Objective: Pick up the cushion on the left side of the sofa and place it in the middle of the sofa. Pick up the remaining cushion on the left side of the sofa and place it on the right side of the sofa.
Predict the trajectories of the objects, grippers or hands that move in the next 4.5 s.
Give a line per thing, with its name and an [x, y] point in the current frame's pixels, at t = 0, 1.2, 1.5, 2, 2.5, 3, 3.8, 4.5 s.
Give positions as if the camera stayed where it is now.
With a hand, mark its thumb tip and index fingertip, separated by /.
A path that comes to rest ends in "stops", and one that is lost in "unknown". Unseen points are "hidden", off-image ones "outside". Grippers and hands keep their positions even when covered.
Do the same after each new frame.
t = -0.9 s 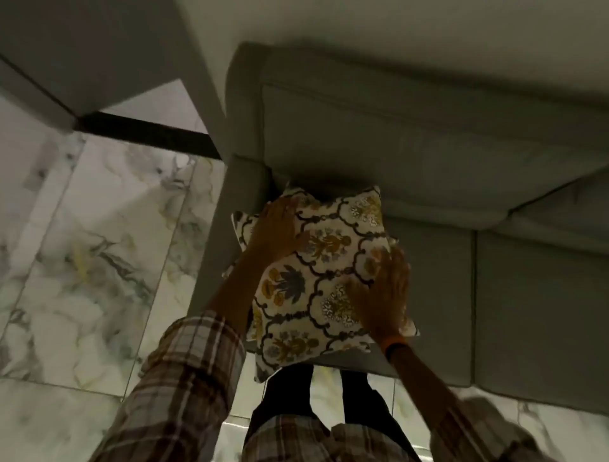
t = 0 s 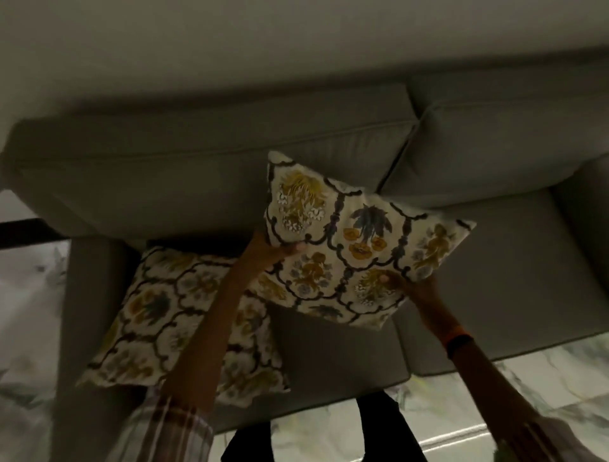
floral patterned cushion: [352, 248] [399, 213] stops
floral patterned cushion: [176, 319] [208, 314] [181, 326] [169, 316] [344, 272] [608, 217] outside outside
left hand: [306, 245]/[280, 218] [294, 279]/[270, 262] [160, 304]/[123, 304] [151, 316]/[134, 309] [315, 312]/[261, 290] [531, 260]/[487, 224] [571, 208]/[552, 185] [567, 206]/[527, 191]
right hand: [384, 283]/[394, 249] [307, 311]/[318, 294] [219, 320]/[242, 312] [236, 328]/[238, 319] [375, 280]/[377, 251] [595, 205]/[566, 198] outside [602, 209]/outside

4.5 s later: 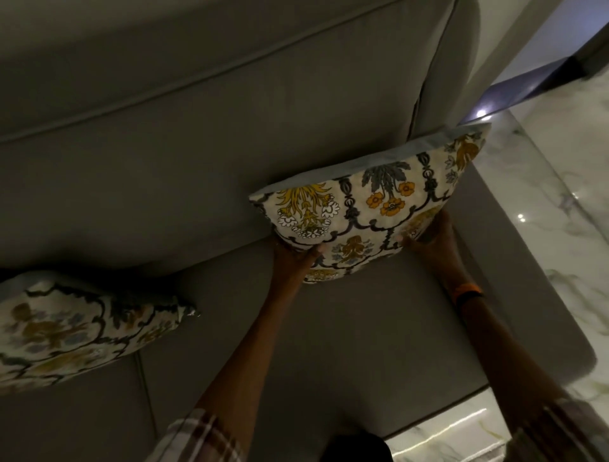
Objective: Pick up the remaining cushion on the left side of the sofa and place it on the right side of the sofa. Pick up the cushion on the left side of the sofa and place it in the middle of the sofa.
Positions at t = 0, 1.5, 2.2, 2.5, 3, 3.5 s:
floral patterned cushion: [76, 329] [76, 329] [76, 329] [76, 329] [76, 329] [108, 298]
floral patterned cushion: [366, 205] hidden hidden hidden [240, 283] [240, 283]
left hand: [331, 248]/[296, 224] outside outside outside outside [12, 391]/outside
right hand: [394, 238]/[430, 201] outside outside outside [36, 423]/[91, 375] [74, 362]/[106, 308]

